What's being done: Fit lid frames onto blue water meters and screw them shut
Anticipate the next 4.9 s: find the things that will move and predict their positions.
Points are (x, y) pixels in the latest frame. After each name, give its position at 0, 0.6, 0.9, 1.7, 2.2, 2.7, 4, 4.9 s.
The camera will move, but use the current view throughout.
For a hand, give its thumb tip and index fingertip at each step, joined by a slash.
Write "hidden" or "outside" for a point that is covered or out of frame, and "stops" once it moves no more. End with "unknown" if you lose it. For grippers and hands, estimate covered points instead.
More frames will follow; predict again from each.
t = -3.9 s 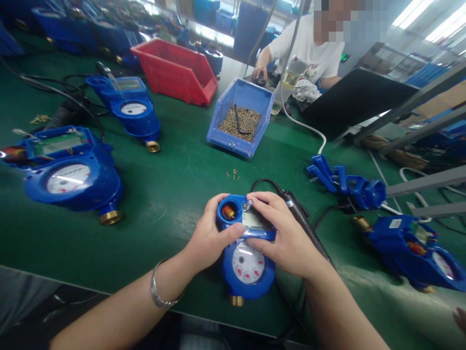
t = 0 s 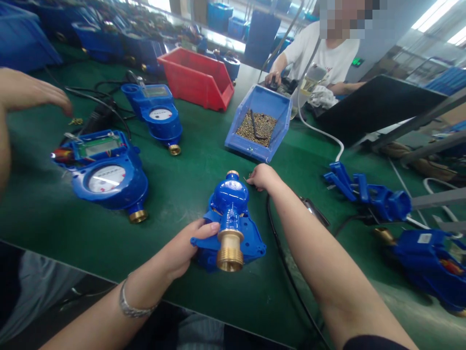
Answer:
blue water meter with lid: (231, 226) (229, 226) (228, 225) (228, 225) (228, 226) (240, 234) (250, 237) (248, 239)
black electric screwdriver: (315, 214) (315, 214) (315, 214) (315, 214) (315, 214) (350, 226) (356, 179) (423, 243)
left hand: (223, 222)/(224, 227) (220, 223)/(225, 227) (222, 225)/(222, 230) (220, 227)/(224, 229) (221, 230)/(224, 231) (233, 233)/(239, 230) (246, 238)/(245, 230) (244, 242)/(246, 234)
right hand: (246, 181)/(252, 182) (251, 187)/(251, 186) (252, 220)/(248, 219) (261, 245)/(269, 248) (269, 252)/(258, 248) (335, 225)/(353, 205) (299, 200)/(310, 184) (339, 250)/(354, 225)

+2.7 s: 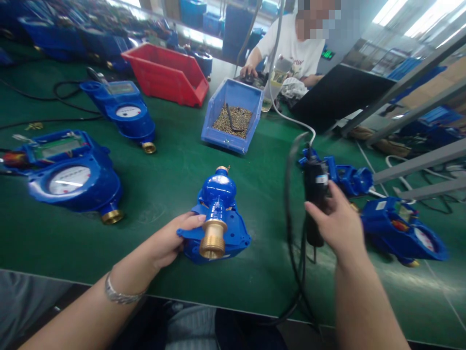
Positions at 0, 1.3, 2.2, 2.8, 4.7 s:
blue water meter with lid: (217, 219) (225, 220) (224, 222) (226, 224) (232, 223)
black electric screwdriver: (316, 199) (301, 151) (343, 192) (321, 213) (294, 229)
left hand: (209, 218)/(217, 216) (219, 220)/(222, 215) (218, 224)/(224, 219) (220, 225)/(225, 219) (229, 230)/(234, 218)
right hand: (304, 201)/(319, 181) (261, 177)/(270, 162) (289, 212)/(300, 189) (287, 220)/(300, 198) (289, 209)/(290, 167)

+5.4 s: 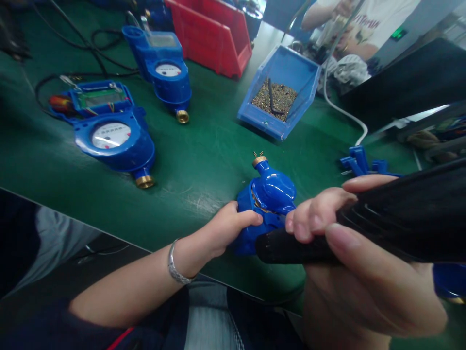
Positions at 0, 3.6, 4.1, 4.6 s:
blue water meter with lid: (267, 206) (283, 218) (283, 218) (274, 211)
black electric screwdriver: (379, 222) hidden hidden (433, 245)
left hand: (263, 219)/(265, 212) (258, 241)/(256, 256) (256, 245)/(263, 253) (270, 223)/(264, 217)

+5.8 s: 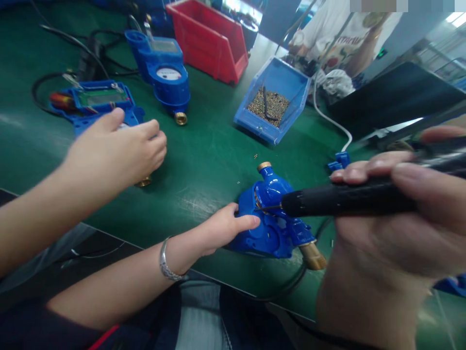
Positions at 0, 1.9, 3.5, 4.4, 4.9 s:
blue water meter with lid: (273, 219) (281, 224) (235, 199) (233, 177) (214, 187)
black electric screwdriver: (375, 194) (338, 215) hidden hidden hidden
bunch of blue lid frames: (340, 162) (340, 162) (340, 162) (382, 132) (146, 118)
left hand: (262, 218)/(252, 213) (278, 215)/(261, 182) (255, 215)/(251, 211) (252, 216)/(263, 210) (243, 220)/(254, 211)
right hand: (422, 166)/outside (327, 209)/(337, 201) (338, 195)/(352, 176) (323, 158)/(320, 152) (137, 124)/(130, 124)

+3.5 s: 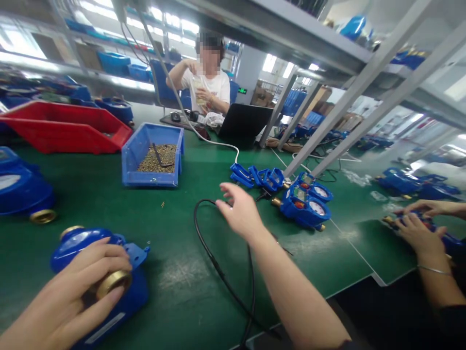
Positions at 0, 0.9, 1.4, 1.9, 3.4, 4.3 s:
blue water meter with lid: (102, 277) (76, 259) (56, 287) (60, 275) (109, 309) (158, 285)
bunch of blue lid frames: (256, 178) (197, 173) outside outside outside outside
left hand: (124, 281)/(131, 274) (115, 286)/(127, 270) (99, 300)/(111, 281) (101, 298)/(111, 280) (76, 300)/(104, 283) outside/(97, 324)
right hand: (216, 204)/(220, 186) (195, 184)/(194, 179) outside outside (155, 261)/(154, 253) (175, 258)/(173, 254)

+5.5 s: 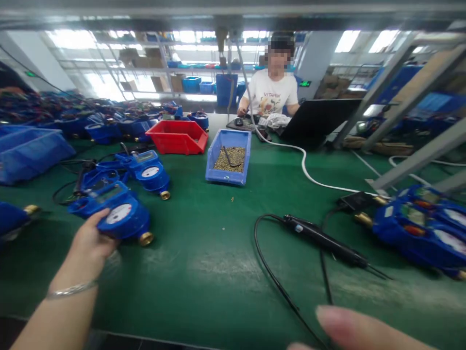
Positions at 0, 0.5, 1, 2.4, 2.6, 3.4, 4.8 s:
blue water meter with lid: (116, 214) (194, 183) stops
open blue water meter: (422, 236) (422, 236) (414, 246) hidden hidden (164, 215) (164, 215)
open blue water meter: (438, 206) (438, 206) (438, 206) hidden (427, 220) (408, 240) (239, 271)

